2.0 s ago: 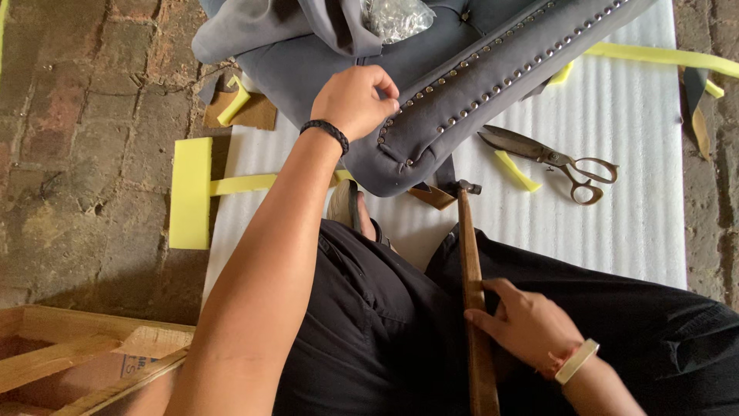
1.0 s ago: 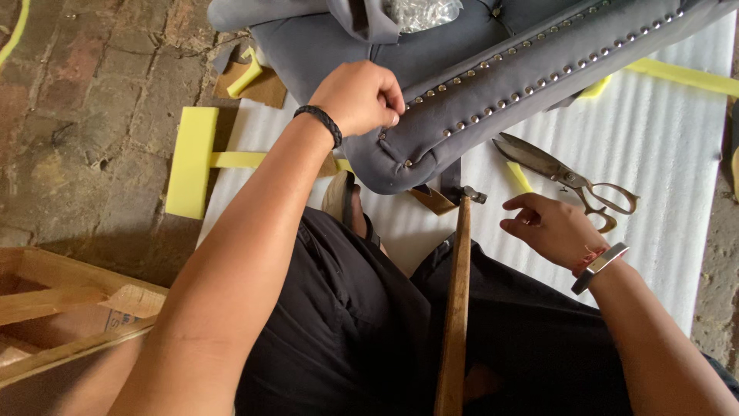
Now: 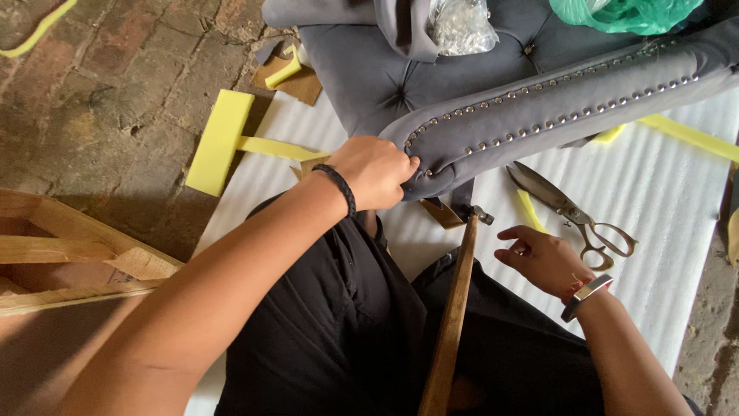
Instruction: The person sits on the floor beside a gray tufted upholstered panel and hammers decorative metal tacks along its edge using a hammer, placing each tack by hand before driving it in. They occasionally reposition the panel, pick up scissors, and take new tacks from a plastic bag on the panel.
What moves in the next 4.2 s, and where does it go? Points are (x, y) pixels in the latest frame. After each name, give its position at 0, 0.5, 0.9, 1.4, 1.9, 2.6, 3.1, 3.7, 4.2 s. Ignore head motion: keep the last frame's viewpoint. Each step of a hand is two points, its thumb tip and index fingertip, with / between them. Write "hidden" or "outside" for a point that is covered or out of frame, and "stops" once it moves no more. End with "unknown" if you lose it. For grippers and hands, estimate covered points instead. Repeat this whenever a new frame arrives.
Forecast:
large metal scissors: (572, 213) (572, 213) (580, 224) (560, 279) (536, 243) (512, 264) (496, 274) (487, 282) (518, 253)
left hand: (393, 181)/(406, 171) (405, 133)/(413, 130) (450, 150)/(433, 111) (438, 148)/(431, 110) (430, 155)/(433, 109) (420, 157)/(431, 112) (415, 161)/(431, 112) (407, 146)/(429, 110) (403, 149)/(428, 111)
right hand: (497, 255)/(503, 240) (486, 257)/(497, 260) (591, 258)/(594, 245) (578, 336)/(589, 340) (574, 276)/(611, 308) (546, 294)/(570, 334) (503, 320)/(538, 348) (489, 319)/(521, 359) (551, 275)/(589, 326)

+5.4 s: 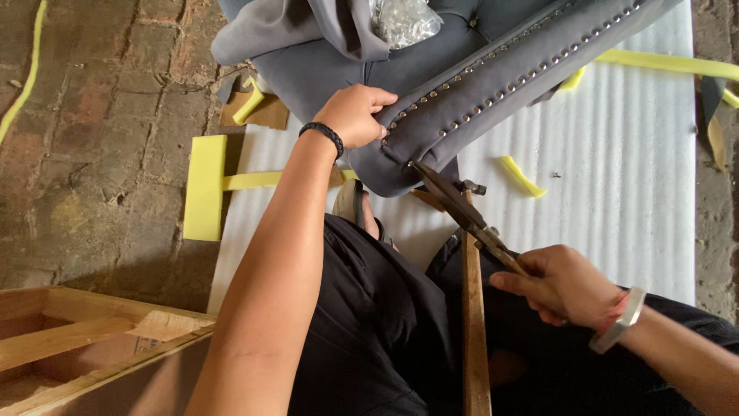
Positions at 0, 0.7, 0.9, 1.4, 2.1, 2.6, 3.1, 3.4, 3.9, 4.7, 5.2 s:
large metal scissors: (491, 240) (519, 247) (566, 203) (588, 184) (575, 189) (571, 181) (568, 152) stops
silver dome-headed tack: (411, 164) (411, 164) (416, 156) (396, 146) (368, 132) (373, 131) hidden hidden hidden hidden hidden
left hand: (379, 135)/(392, 97) (401, 163)/(408, 138) (412, 172)/(414, 160) (411, 157)/(397, 145) (363, 127)/(369, 126) (367, 131)/(373, 120) (363, 122)/(366, 125) (415, 167)/(405, 141) (410, 145)/(414, 135) (403, 154)/(399, 152) (403, 185)/(414, 159)
right hand: (493, 278)/(537, 303) (507, 273)/(526, 264) (547, 226)/(573, 224) (578, 201)/(589, 189) (580, 204)/(577, 182) (580, 200)/(587, 179) (547, 173)/(550, 155) (505, 159)/(502, 142) (435, 144)/(436, 127) (433, 148)/(433, 136) (443, 132)/(429, 134)

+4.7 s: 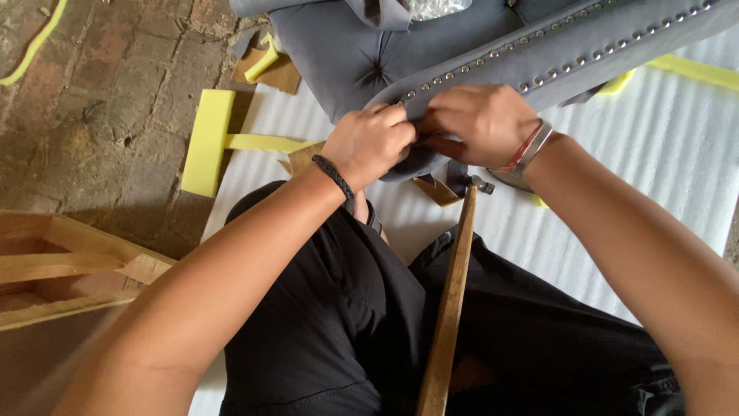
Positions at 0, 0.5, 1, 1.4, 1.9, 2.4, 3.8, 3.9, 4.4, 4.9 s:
left hand: (404, 145)/(400, 142) (396, 178)/(413, 152) (376, 129)/(391, 125) (398, 141)/(404, 133) (393, 108)/(391, 99) (398, 137)/(402, 126) (376, 168)/(397, 156) (370, 162)/(394, 148) (386, 162)/(405, 150) (385, 167)/(404, 154)
right hand: (434, 143)/(436, 130) (450, 127)/(432, 127) (456, 130)/(423, 136) (450, 137)/(423, 136) (422, 126)/(425, 105) (429, 134)/(420, 124) (441, 152)/(412, 146) (443, 153)/(412, 146) (461, 123)/(444, 113) (455, 136)/(444, 131)

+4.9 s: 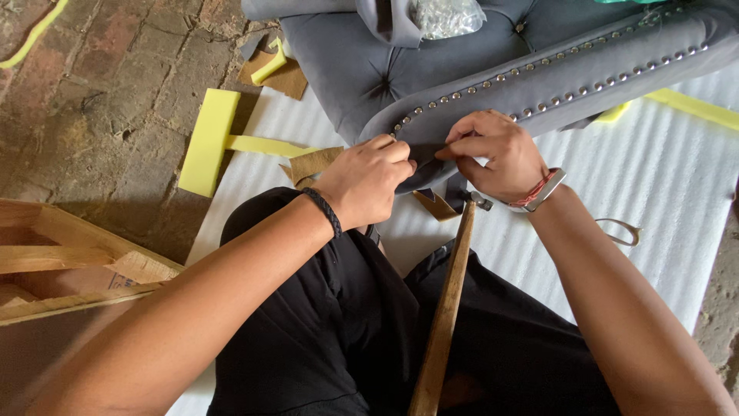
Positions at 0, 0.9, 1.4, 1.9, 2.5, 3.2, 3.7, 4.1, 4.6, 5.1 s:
silver dome-headed tack: hidden hidden hidden hidden hidden hidden hidden hidden (525, 35) (513, 128)
left hand: (387, 184)/(407, 173) (425, 148)/(415, 148) (424, 164)/(421, 164) (417, 177)/(421, 174) (423, 163)/(431, 161) (425, 169)/(430, 162) (426, 167)/(429, 158) (426, 169)/(430, 158) (428, 170)/(440, 155) (409, 168)/(417, 154)
right hand: (458, 158)/(448, 153) (434, 153)/(443, 141) (447, 154)/(444, 147) (465, 167)/(449, 149) (459, 196)/(445, 170) (557, 46)/(561, 33) (520, 32)/(522, 32) (519, 28)/(521, 28) outside (520, 136)/(515, 138)

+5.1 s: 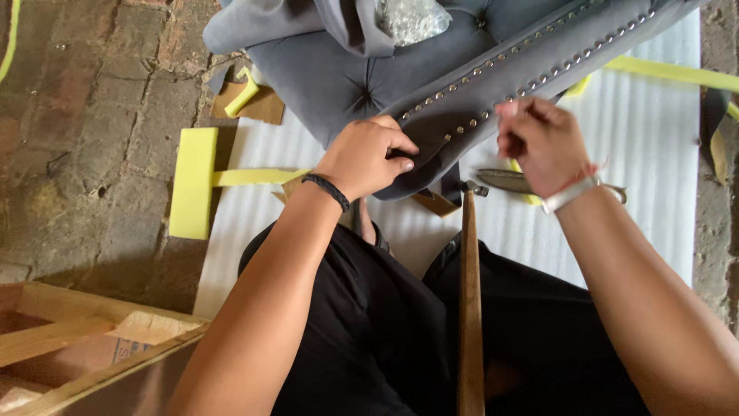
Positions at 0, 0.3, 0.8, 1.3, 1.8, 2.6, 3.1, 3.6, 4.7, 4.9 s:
wooden-handled hammer: (470, 300) (470, 300) (470, 300) (470, 300) (470, 300) (470, 300) (471, 314) (517, 291) (499, 293) (502, 294)
silver dome-headed tack: (499, 109) (470, 146) (455, 162) (434, 161) (414, 160) hidden hidden (418, 172) stops
left hand: (408, 164)/(413, 150) (406, 169)/(413, 156) (394, 180)/(411, 171) (386, 199)/(414, 170) (376, 168)/(403, 153) (408, 174)/(406, 157) (404, 167)/(411, 163) (408, 174)/(411, 164) stops
right hand: (507, 114)/(502, 117) (484, 147)/(474, 145) (467, 160)/(457, 155) (418, 145)/(417, 146) (417, 158)/(419, 156) (425, 156)/(424, 157) (464, 261)/(496, 253) (513, 334)/(516, 276) (479, 322)/(499, 319) (484, 320)/(499, 306)

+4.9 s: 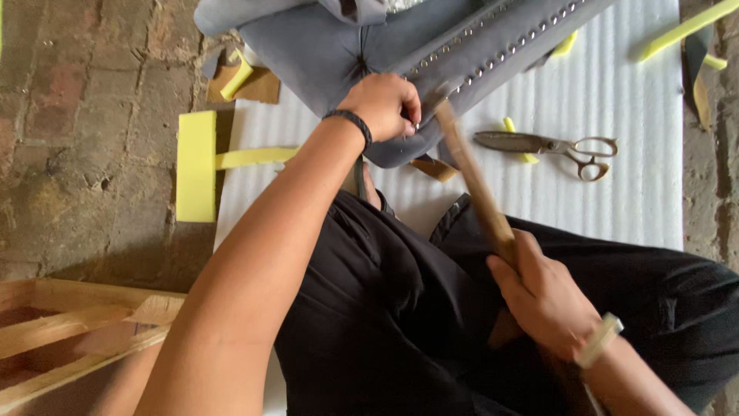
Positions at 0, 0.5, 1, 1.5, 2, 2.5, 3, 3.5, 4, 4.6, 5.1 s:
wooden-handled hammer: (505, 240) (502, 245) (503, 244) (522, 231) (521, 232) (512, 235) (506, 231) (503, 240) (511, 234) (518, 146) (532, 134)
left hand: (409, 131)/(413, 118) (409, 131)/(410, 112) (406, 130)/(407, 118) (397, 124)/(407, 114) (393, 116)/(399, 110) (393, 116)/(397, 109) (393, 118)/(398, 110) (393, 119)/(396, 112) (393, 123)/(399, 114) (382, 115)/(384, 110) outside
right hand: (492, 254)/(504, 242) (492, 259)/(504, 253) (494, 259)/(501, 244) (509, 252)/(528, 262) (511, 257)/(533, 255) (501, 265)/(527, 263) (503, 253)/(520, 257) (497, 254)/(521, 254) (498, 247)/(518, 248) (496, 169)/(489, 159) (507, 167)/(495, 157)

